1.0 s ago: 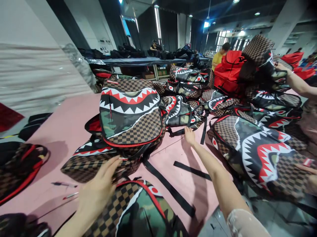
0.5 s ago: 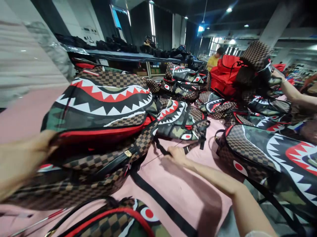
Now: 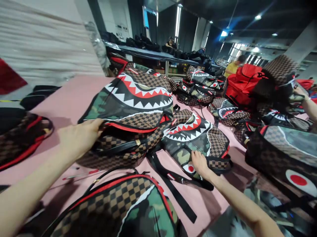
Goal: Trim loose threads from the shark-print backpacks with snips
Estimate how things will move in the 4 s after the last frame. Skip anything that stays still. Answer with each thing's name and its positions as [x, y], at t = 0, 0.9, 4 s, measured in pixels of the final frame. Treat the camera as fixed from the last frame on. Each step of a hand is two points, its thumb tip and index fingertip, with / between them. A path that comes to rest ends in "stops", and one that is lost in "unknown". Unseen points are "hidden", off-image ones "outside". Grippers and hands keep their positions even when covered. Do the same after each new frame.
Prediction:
shark-print checkered camo backpack: [196, 143] [198, 158] [107, 94]
shark-print backpack with red trim: [133, 105] [110, 105] [110, 105]
left hand: [105, 124]/[100, 123] [74, 179]/[88, 149] [193, 221]/[194, 209]
right hand: [191, 159]/[192, 152] [214, 193]/[215, 173] [240, 198]/[230, 190]

